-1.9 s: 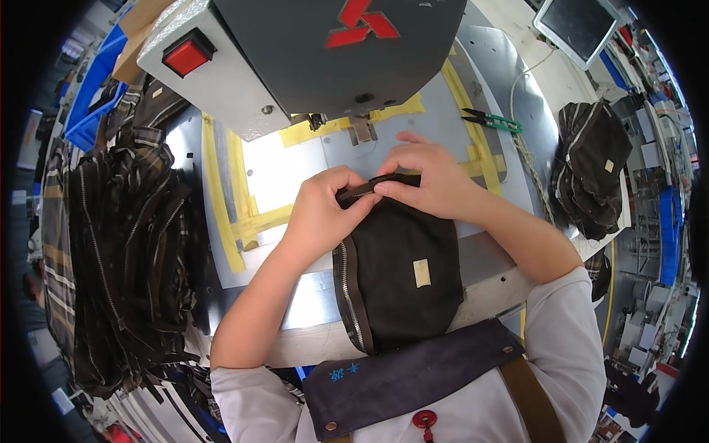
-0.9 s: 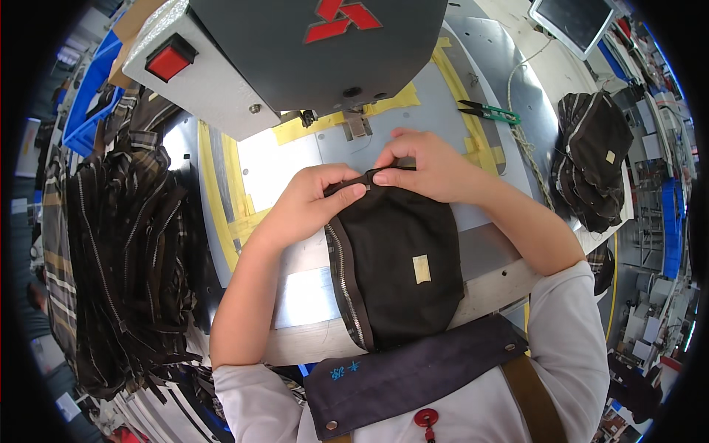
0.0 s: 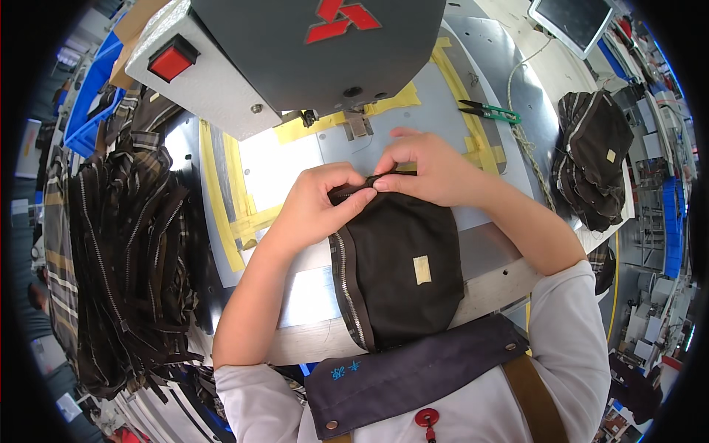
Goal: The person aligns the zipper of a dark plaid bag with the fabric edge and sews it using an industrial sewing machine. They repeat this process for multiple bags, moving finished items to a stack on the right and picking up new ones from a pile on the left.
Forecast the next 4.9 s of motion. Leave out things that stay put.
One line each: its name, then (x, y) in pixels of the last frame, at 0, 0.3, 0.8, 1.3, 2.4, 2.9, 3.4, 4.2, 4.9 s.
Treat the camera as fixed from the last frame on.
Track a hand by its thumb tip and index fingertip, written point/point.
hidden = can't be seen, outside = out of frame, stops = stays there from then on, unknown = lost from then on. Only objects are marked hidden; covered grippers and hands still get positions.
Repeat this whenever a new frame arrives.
dark plaid zippered bag: (397, 262) (399, 257) (399, 223) (401, 217) (399, 219) (393, 221) (397, 221) (405, 218) (404, 220)
left hand: (368, 199)/(356, 195) (368, 184)/(360, 184) (344, 139)/(340, 138) (343, 134)/(343, 128) (332, 152)/(351, 139) (331, 147)/(350, 137) (338, 152)/(354, 138) (366, 162)/(366, 131) (357, 168)/(357, 138)
right hand: (378, 185)/(385, 179) (379, 167)/(385, 165) (370, 129)/(380, 124) (368, 123)/(375, 114) (366, 127)/(374, 122) (371, 124)/(377, 121) (368, 126)/(378, 119) (381, 120)/(382, 115) (387, 143)/(380, 129)

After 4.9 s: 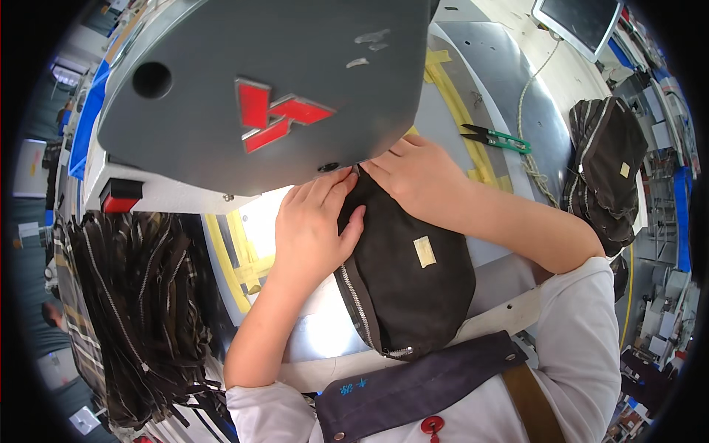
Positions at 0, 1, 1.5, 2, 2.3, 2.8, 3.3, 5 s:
dark plaid zippered bag: (405, 261) (407, 258) (406, 250) (407, 253) (407, 260) (408, 263) (408, 260) (414, 311)
left hand: (355, 209)/(352, 178) (358, 210)/(350, 178) (356, 198)/(346, 166) (359, 201)/(350, 166) (361, 211)/(358, 178) (361, 215)/(360, 186) (359, 214)/(359, 185) (376, 271)/(382, 250)
right hand: (386, 179)/(377, 164) (388, 173)/(381, 160) (389, 162)/(377, 147) (390, 165)/(373, 149) (395, 175)/(376, 159) (393, 179)/(376, 160) (390, 176)/(373, 158) (498, 145)/(496, 122)

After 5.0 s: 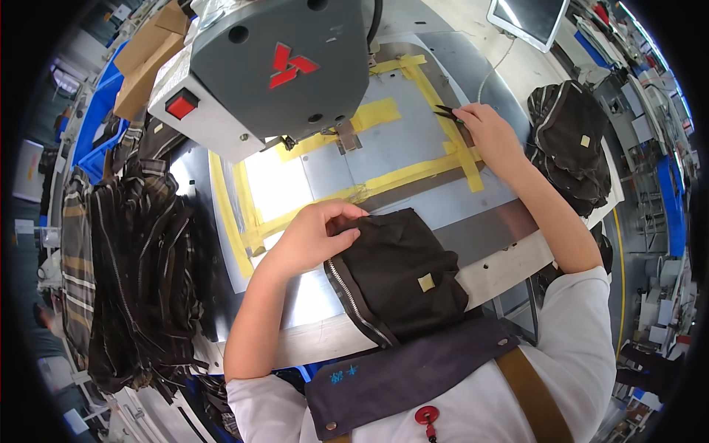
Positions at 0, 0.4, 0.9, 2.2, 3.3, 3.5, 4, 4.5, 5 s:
dark plaid zippered bag: (394, 275) (390, 275) (392, 275) (424, 291) (424, 300) (425, 299) (551, 124) (574, 138) (573, 145)
green thread snips: (458, 119) (383, 175) (368, 187) (399, 178) (399, 178) (399, 178) (399, 178) (399, 178) (404, 173)
left hand: (357, 237)/(362, 219) (352, 235)/(366, 219) (365, 236)/(365, 224) (372, 249)/(372, 247) (362, 246)/(377, 238) (354, 244)/(370, 234) (357, 217)/(352, 184) (366, 228)/(373, 200) (70, 302)/(58, 290)
right hand: (460, 129)/(456, 111) (394, 183)/(396, 167) (374, 194)/(385, 181) (423, 254)/(419, 250) (417, 264)/(410, 261) (425, 264)/(418, 251) (585, 117)/(577, 110) (539, 148)/(546, 136) (438, 156)/(423, 140)

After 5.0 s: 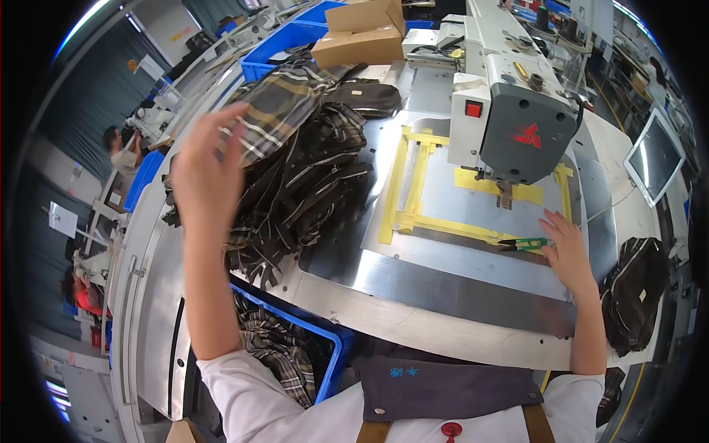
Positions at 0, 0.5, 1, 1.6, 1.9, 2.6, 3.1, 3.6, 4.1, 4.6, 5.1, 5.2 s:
dark plaid zippered bag: (269, 114) (239, 129) (427, 257) (478, 300) (484, 308) (448, 282) stops
green thread snips: (526, 244) (566, 233) (570, 237) stops
left hand: (238, 133)/(235, 115) (172, 128)/(167, 122) (468, 328)/(478, 318) (469, 234)/(471, 226) (479, 239)/(482, 225) (478, 228)/(480, 221) (471, 240)/(475, 233) (477, 239)/(481, 233) (470, 240)/(476, 236) (470, 235)/(474, 228) stops
right hand: (550, 246)/(547, 229) (579, 248)/(580, 233) (481, 236)/(463, 225) (492, 252)/(484, 247) (492, 250)/(488, 245) (494, 227)/(494, 225) (487, 248)/(485, 241) (490, 236)/(491, 235) (489, 231)/(491, 231) (489, 237)/(491, 229) (491, 247)/(490, 237) (490, 245)/(490, 237)

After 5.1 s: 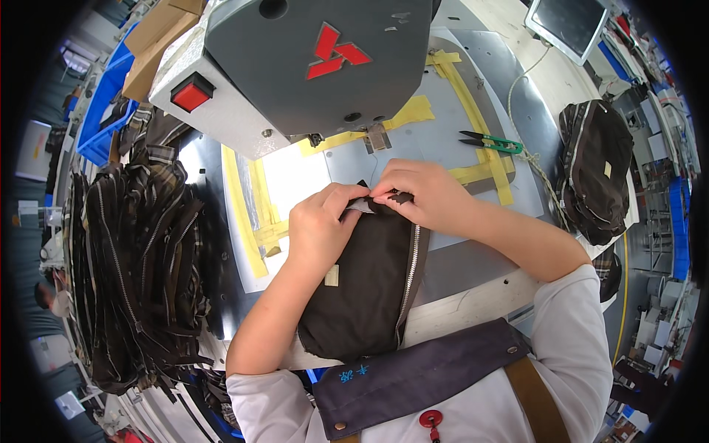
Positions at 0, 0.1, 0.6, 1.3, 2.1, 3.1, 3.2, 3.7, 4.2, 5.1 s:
left hand: (351, 207)/(359, 194) (350, 207)/(359, 195) (361, 211)/(359, 202) (363, 206)/(359, 196) (359, 203)/(354, 197) (362, 208)/(358, 199) (364, 210)/(361, 202) (360, 203)/(353, 199) stops
right hand: (389, 206)/(380, 198) (386, 207)/(381, 199) (376, 193)/(381, 195) (380, 202)/(385, 192) (390, 187)/(391, 188) (383, 202)/(379, 197) (381, 199)/(380, 194) (381, 199)/(379, 194) (380, 193)/(382, 193) (379, 192)/(383, 190)

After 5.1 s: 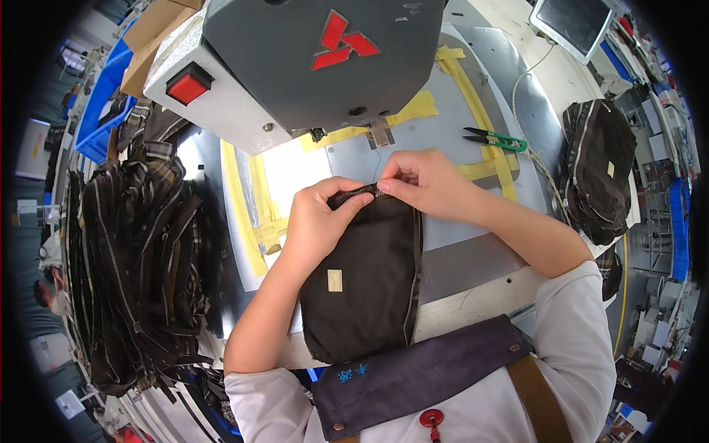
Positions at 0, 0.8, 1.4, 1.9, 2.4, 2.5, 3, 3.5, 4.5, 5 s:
dark plaid zippered bag: (362, 277) (365, 277) (366, 278) (367, 272) (389, 250) (392, 247) (393, 236) stops
left hand: (367, 199)/(359, 192) (366, 197)/(358, 191) (364, 194)/(358, 190) (361, 183)/(353, 180) (368, 156)/(359, 154) (369, 157)/(360, 154) (369, 142)/(356, 134) (366, 138)/(355, 130) (365, 166)/(363, 147) (369, 176)/(370, 149)
right hand: (381, 189)/(385, 187) (376, 190)/(379, 186) (381, 196)/(385, 187) (392, 183)/(392, 176) (396, 150)/(400, 145) (397, 147)/(399, 140) (394, 136)/(387, 130) (398, 145)/(386, 139) (397, 155)/(379, 144) (393, 137)/(393, 130)

